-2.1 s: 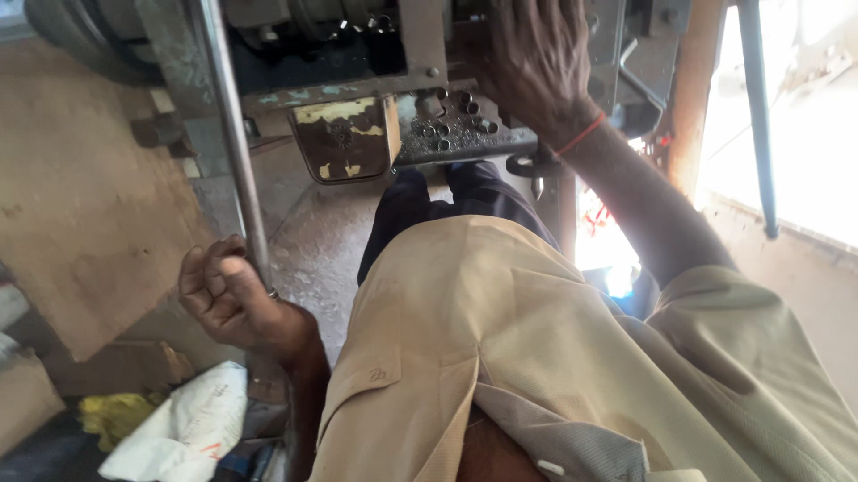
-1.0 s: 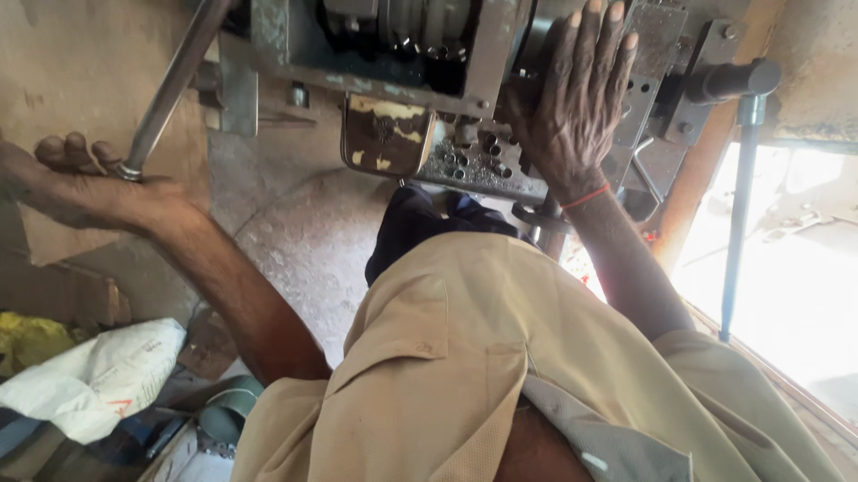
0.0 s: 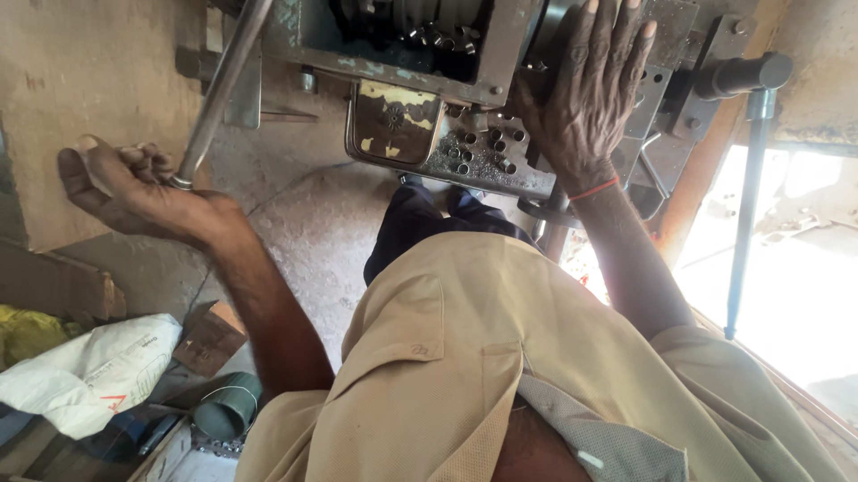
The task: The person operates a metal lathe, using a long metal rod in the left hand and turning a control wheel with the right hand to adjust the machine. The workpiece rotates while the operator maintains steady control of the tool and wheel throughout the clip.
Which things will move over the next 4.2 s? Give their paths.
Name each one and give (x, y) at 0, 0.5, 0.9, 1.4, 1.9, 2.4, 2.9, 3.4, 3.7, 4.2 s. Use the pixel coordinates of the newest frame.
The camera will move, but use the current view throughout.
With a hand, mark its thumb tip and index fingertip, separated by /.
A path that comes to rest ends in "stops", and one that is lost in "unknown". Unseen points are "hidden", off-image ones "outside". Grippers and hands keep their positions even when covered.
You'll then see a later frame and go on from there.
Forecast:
long steel lever rod: (231, 64) (202, 52) (297, 71) (283, 45) (195, 25) (174, 4) (164, 7) (166, 8) (164, 13) (171, 7)
left hand: (44, 129)/(12, 117) (23, 109)/outside (197, 192)/(189, 181) (198, 201)/(210, 196) (39, 190)/(81, 186) outside/(34, 184) outside/(22, 184) outside/(12, 168) outside/(20, 171) (23, 176)/outside
right hand: (521, 84)/(597, 1) (521, 83)/outside (512, 86)/(585, 3) (500, 115)/(542, 55) (550, 252)/(564, 242) (494, 192)/(499, 193) (490, 224)/(485, 219) (503, 217)/(502, 213) (549, 241)/(550, 224) (542, 249)/(547, 243)

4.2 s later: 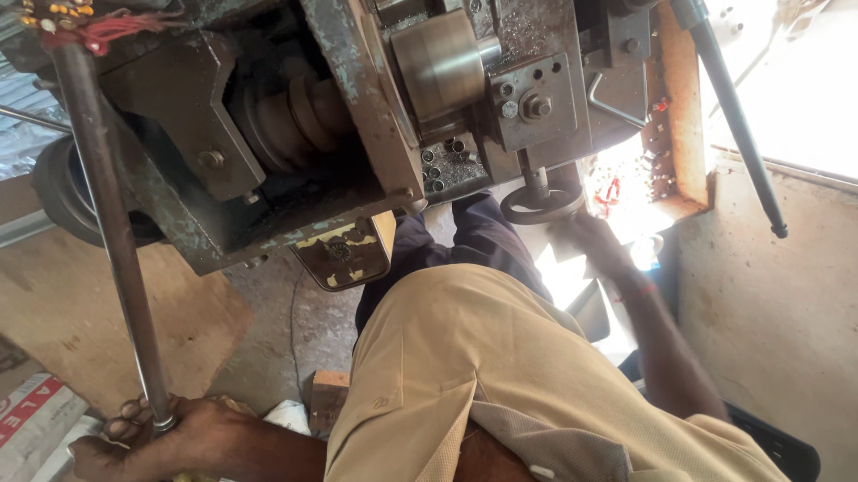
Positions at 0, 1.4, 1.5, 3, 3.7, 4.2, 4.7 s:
long steel lever rod: (115, 233) (119, 261) (119, 262) (109, 248) (110, 246) (111, 242) (113, 235)
left hand: (105, 443)/(81, 440) (138, 427)/(80, 448) (136, 432)/(85, 453) (156, 409)/(110, 444) (78, 466)/(112, 446) (80, 458)/(116, 443) (72, 457)/(115, 436)
right hand: (550, 220)/(552, 208) (568, 202)/(564, 190) (564, 198)/(561, 186) (575, 205)/(535, 212) (594, 197)/(561, 211) (614, 185)/(569, 219) (521, 212)/(513, 213)

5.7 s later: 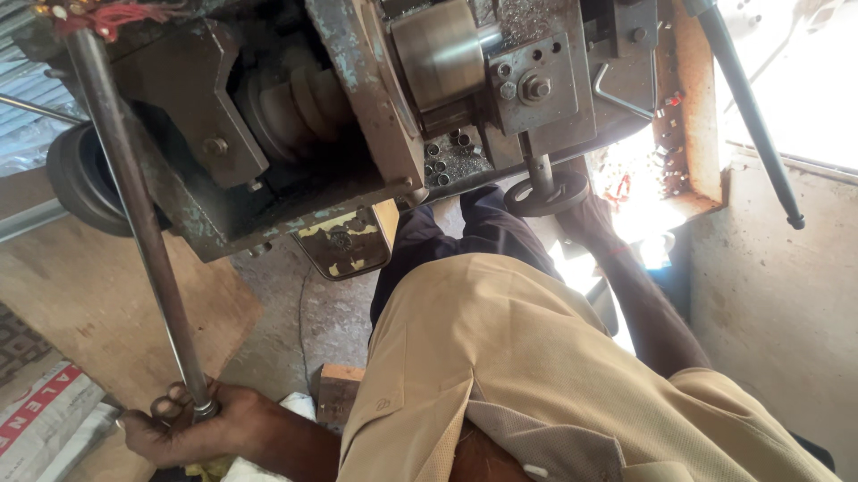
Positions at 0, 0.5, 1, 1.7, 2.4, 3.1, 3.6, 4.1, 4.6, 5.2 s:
long steel lever rod: (145, 225) (128, 222) (129, 226) (126, 224) (123, 222) (121, 222) (125, 226) (123, 225) (124, 224) (137, 226)
left hand: (124, 426)/(144, 417) (87, 445)/(121, 422) (87, 440)/(122, 425) (89, 441)/(125, 424) (87, 440)/(121, 422) (93, 448)/(119, 421) (90, 444)/(123, 425) (87, 444)/(127, 430) (89, 444)/(131, 425) (107, 433)/(132, 423)
right hand: (537, 187)/(544, 170) (496, 208)/(494, 201) (509, 209)/(508, 221) (613, 164)/(568, 191) (557, 185)/(550, 183) (492, 214)/(503, 200) (519, 199)/(512, 203) (606, 162)/(571, 205) (491, 200)/(498, 187) (520, 181)/(532, 159)

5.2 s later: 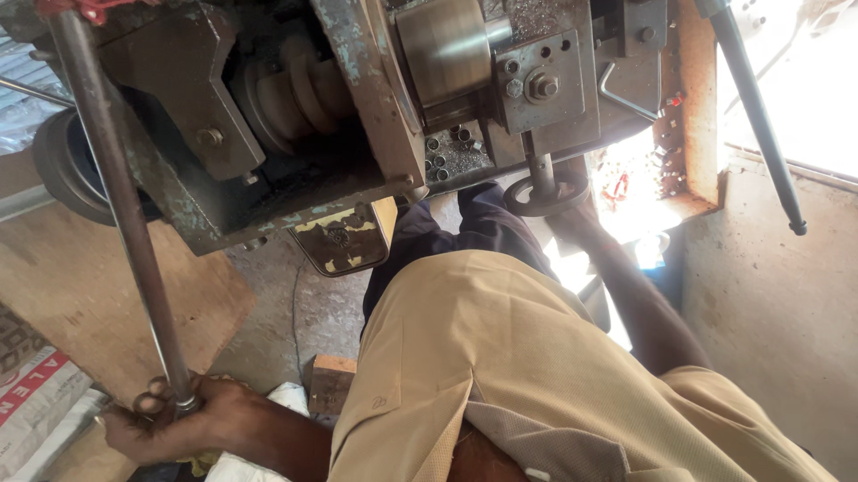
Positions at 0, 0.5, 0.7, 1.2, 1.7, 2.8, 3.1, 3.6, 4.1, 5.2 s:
left hand: (95, 424)/(121, 414) (67, 435)/(108, 417) (74, 433)/(119, 418) stops
right hand: (520, 179)/(532, 157) (543, 190)/(543, 181) (510, 204)/(512, 200) (610, 162)/(568, 188) (498, 196)/(501, 196) (546, 186)/(543, 170) (544, 187)/(524, 193) (618, 159)/(580, 203) (519, 187)/(524, 186) (524, 187)/(532, 163)

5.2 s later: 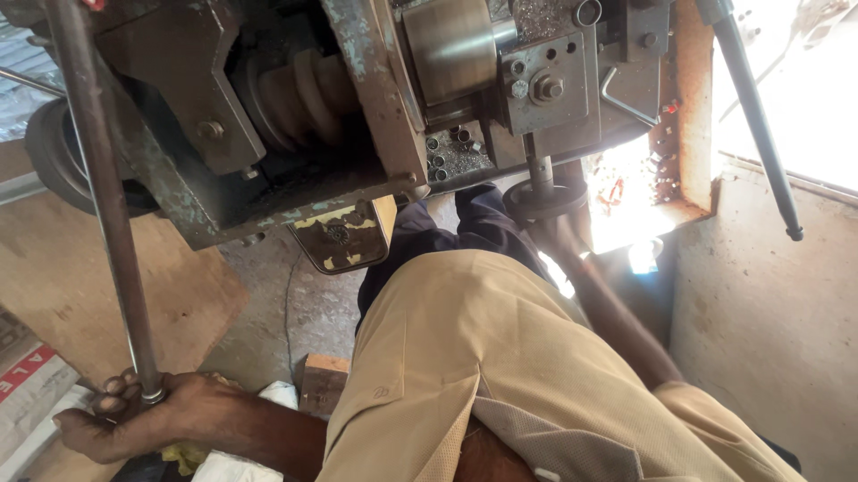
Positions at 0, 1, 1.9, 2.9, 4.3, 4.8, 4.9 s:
right hand: (523, 189)/(531, 165) (512, 184)/(516, 196) (526, 203)/(528, 183) (595, 174)/(561, 202) (529, 188)/(532, 174) (603, 175)/(560, 175) (608, 171)/(560, 177)

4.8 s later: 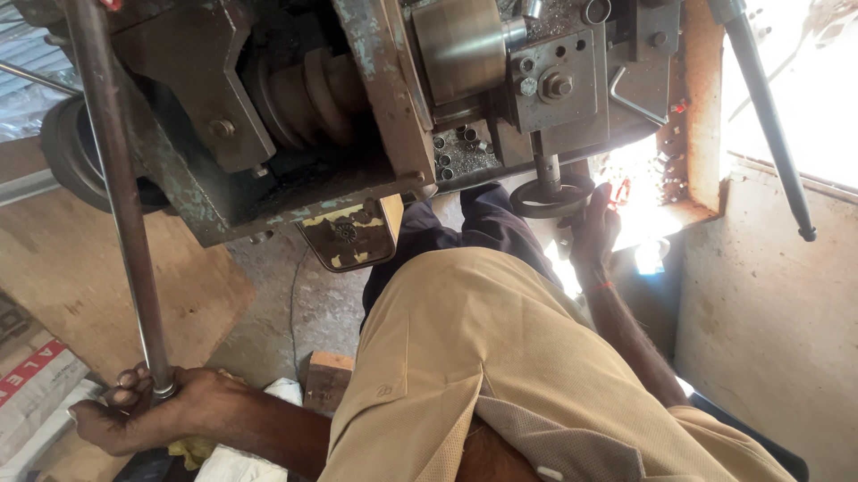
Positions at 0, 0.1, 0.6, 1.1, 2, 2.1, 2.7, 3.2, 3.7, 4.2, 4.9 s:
left hand: (74, 421)/(110, 405) (76, 421)/(109, 405) (78, 416)/(111, 406) (96, 415)/(123, 407) (72, 419)/(110, 405) (74, 418)/(112, 407) (77, 417)/(107, 403) (85, 418)/(114, 406) (71, 424)/(109, 408) (74, 421)/(113, 408) (79, 415)/(112, 404)
right hand: (610, 174)/(566, 175) (615, 171)/(567, 177) (522, 186)/(520, 189) (518, 189)/(533, 153) (577, 190)/(563, 180) (610, 174)/(569, 172) (510, 194)/(508, 192) (505, 209)/(518, 167) (532, 206)/(539, 175) (588, 182)/(554, 183) (513, 186)/(516, 198)

